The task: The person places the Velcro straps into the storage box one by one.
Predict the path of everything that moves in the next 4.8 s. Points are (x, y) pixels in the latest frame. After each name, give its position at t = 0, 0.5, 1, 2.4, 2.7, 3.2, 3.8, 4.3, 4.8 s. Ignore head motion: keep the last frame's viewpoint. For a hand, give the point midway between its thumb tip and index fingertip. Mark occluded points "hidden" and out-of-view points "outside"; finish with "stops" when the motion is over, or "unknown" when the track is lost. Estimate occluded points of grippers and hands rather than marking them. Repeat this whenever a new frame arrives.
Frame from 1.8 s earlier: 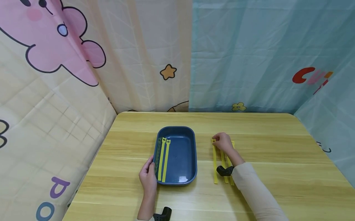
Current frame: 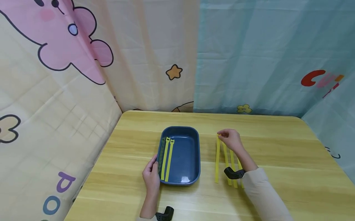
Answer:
yellow Velcro strap: (217, 158) (218, 158) (219, 158) (221, 156) (221, 155) (222, 153) (223, 151) stops
right hand: (218, 136) (219, 136) (220, 134) (224, 133) (225, 134) (225, 132) stops

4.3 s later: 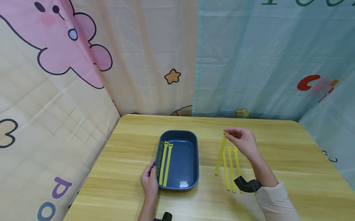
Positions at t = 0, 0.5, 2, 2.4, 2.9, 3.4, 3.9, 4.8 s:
yellow Velcro strap: (221, 153) (220, 153) (201, 150) (191, 154) (183, 160) (177, 164) stops
right hand: (224, 134) (223, 133) (208, 128) (197, 132) (187, 139) (181, 144) (179, 144) (177, 143)

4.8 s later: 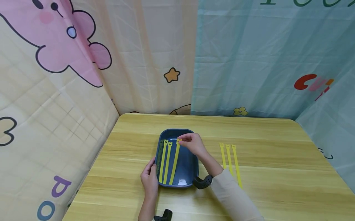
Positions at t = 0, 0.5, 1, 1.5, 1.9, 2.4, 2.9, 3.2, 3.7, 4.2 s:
right hand: (177, 141) (175, 141) (175, 141) (174, 142) (173, 142) (173, 143) (174, 143) (175, 141) (175, 141) (175, 133)

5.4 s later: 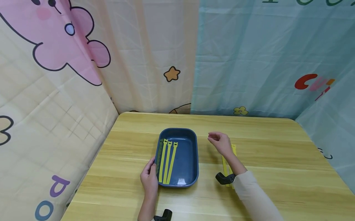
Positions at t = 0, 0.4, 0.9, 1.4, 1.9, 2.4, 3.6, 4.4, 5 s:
yellow Velcro strap: (225, 166) (225, 166) (225, 166) (225, 166) (225, 166) (223, 164) (225, 162) (226, 159) (226, 156)
right hand: (208, 136) (218, 137) (222, 140) (221, 143) (220, 144) (220, 144) (221, 139) (224, 134) (225, 133)

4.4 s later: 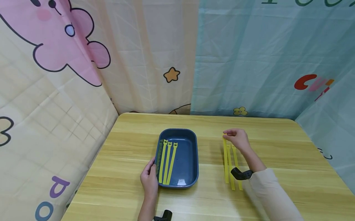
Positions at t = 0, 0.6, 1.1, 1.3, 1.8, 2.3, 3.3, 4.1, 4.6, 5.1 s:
yellow Velcro strap: (226, 160) (226, 156) (227, 155) (227, 152) (224, 148) (219, 142) (203, 140) (188, 152) (178, 162) (179, 162)
right hand: (224, 135) (224, 133) (226, 133) (226, 131) (223, 126) (219, 121) (205, 119) (188, 132) (180, 142) (180, 140)

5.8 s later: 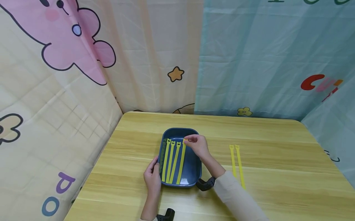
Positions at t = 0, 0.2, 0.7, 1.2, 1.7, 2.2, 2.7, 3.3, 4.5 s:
right hand: (183, 141) (183, 140) (182, 140) (181, 140) (181, 140) (181, 141) (182, 141) (181, 139) (193, 131)

